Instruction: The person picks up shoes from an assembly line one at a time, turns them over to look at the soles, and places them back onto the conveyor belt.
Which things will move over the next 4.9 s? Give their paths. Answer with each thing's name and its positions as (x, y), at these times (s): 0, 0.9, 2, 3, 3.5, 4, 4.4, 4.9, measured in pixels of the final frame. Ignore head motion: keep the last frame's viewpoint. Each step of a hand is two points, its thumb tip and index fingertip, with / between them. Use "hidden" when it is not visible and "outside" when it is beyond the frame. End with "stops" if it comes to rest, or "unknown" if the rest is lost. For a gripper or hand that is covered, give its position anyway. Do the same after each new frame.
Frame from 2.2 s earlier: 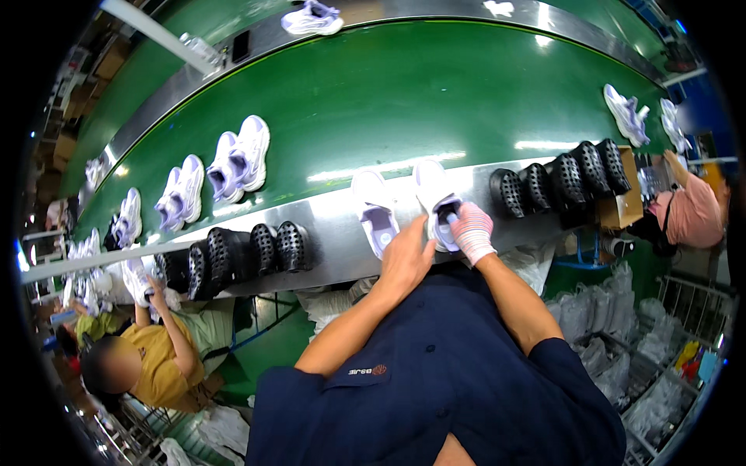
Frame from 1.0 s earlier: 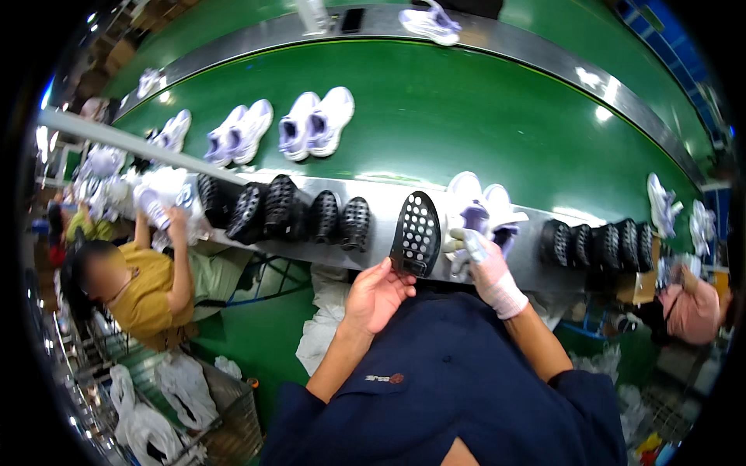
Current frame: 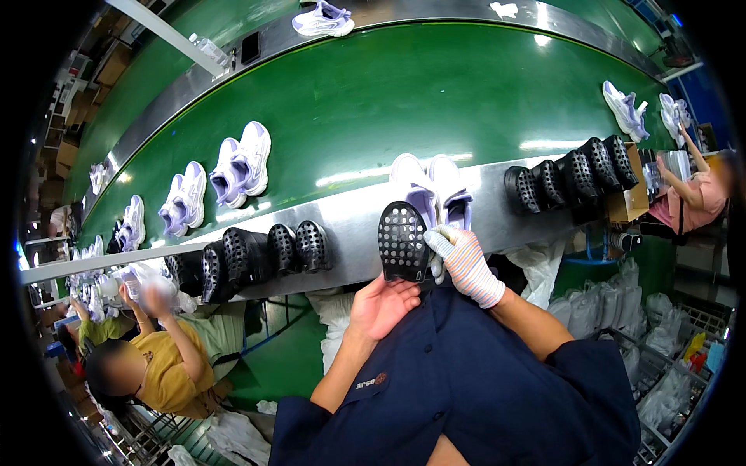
white and lavender sneaker: (413, 191) (414, 194) (401, 191) (417, 191) (413, 201) (401, 204) stops
white and lavender sneaker with tag: (450, 195) (450, 195) (450, 195) (450, 195) (450, 195) (450, 195) (460, 205) (468, 198)
black perforated shoe insert: (402, 241) (422, 246) hidden hidden hidden hidden hidden hidden
left hand: (380, 271)/(404, 272) (410, 214)/(409, 214) (416, 205)/(409, 200) (392, 222)/(390, 203) (412, 224)/(415, 216) (388, 249)/(382, 234) (454, 230)/(444, 222) (452, 220)/(443, 215)
right hand: (427, 233)/(424, 246) (428, 268)/(446, 242) (419, 222)/(422, 216) (410, 220)/(398, 204) (433, 182)/(420, 189) (481, 190)/(481, 179) (471, 209)/(482, 191) (462, 215)/(464, 203)

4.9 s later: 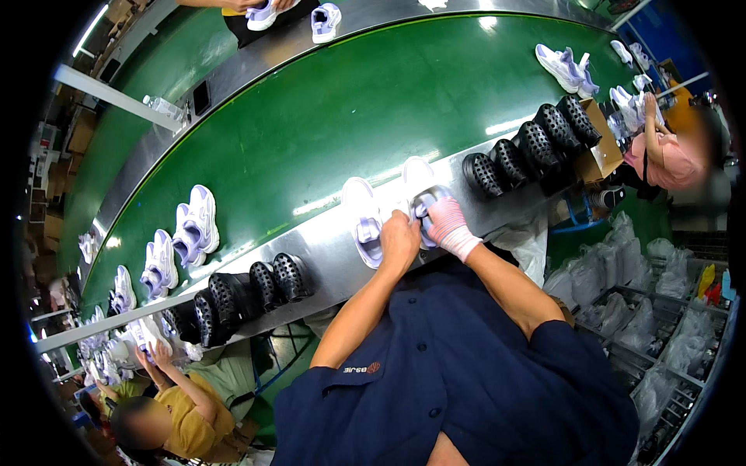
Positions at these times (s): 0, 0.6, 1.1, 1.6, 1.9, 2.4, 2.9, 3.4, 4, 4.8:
white and lavender sneaker: (362, 220) (362, 220) (362, 220) (357, 229) (361, 212) (354, 108) (241, 61) stops
white and lavender sneaker with tag: (424, 198) (423, 195) (420, 203) (371, 217) (372, 199) (373, 101) (263, 31) stops
left hand: (415, 223)/(406, 220) (432, 222)/(430, 219) (395, 269)/(400, 252) (378, 279)/(379, 267) (358, 307)/(358, 303) (309, 317)/(298, 317) (285, 302)/(286, 304) (318, 325)/(318, 325) (356, 282)/(349, 263) (356, 287)/(352, 268)
right hand: (425, 216)/(424, 204) (439, 218)/(446, 219) (430, 226)/(436, 222) (407, 263)/(396, 234) (403, 232)/(404, 226) (376, 119)/(375, 105) (415, 216)/(418, 208) (423, 264)/(428, 253) (439, 269)/(444, 260) (481, 291)/(487, 294)

